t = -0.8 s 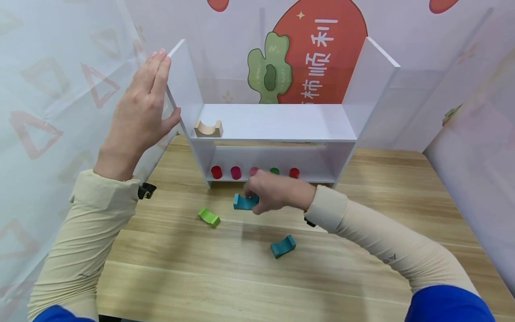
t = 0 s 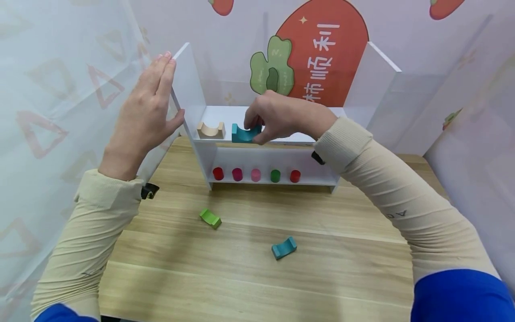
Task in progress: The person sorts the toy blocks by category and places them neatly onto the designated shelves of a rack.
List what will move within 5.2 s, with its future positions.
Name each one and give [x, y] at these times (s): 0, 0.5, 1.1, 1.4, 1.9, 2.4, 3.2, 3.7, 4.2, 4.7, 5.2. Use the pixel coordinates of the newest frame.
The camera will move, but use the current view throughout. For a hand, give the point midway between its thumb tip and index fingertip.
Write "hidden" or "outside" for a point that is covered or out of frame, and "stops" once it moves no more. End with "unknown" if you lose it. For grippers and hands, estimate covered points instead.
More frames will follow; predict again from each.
teal arch block: [284, 249] [284, 249] [284, 249] [284, 249] [284, 249] [284, 249] [284, 249] [285, 248] [283, 246] [288, 227] [295, 172]
right hand: [248, 137] [243, 132] [244, 131] [247, 124] [262, 142] [277, 188] [292, 240] [287, 252] [281, 252] [288, 231] [293, 177]

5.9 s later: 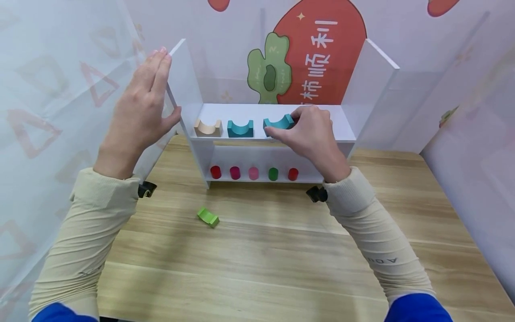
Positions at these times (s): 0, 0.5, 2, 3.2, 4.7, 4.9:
lime green arch block: [208, 217] [208, 217] [208, 217] [208, 216] [222, 213] [231, 214]
right hand: [278, 131] [273, 130] [253, 164] [210, 223] [228, 213] [239, 212]

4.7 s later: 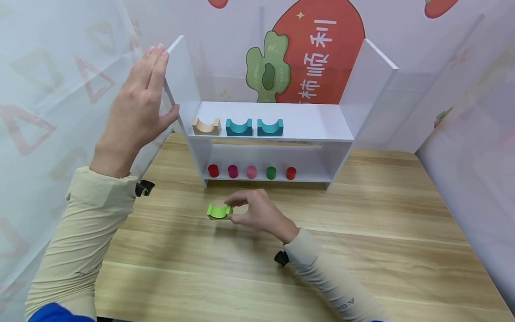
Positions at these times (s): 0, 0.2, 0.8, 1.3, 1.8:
lime green arch block: [220, 212] [229, 212] [275, 176] [303, 134] [304, 127]
right hand: [226, 212] [237, 211] [287, 174] [315, 131] [315, 124]

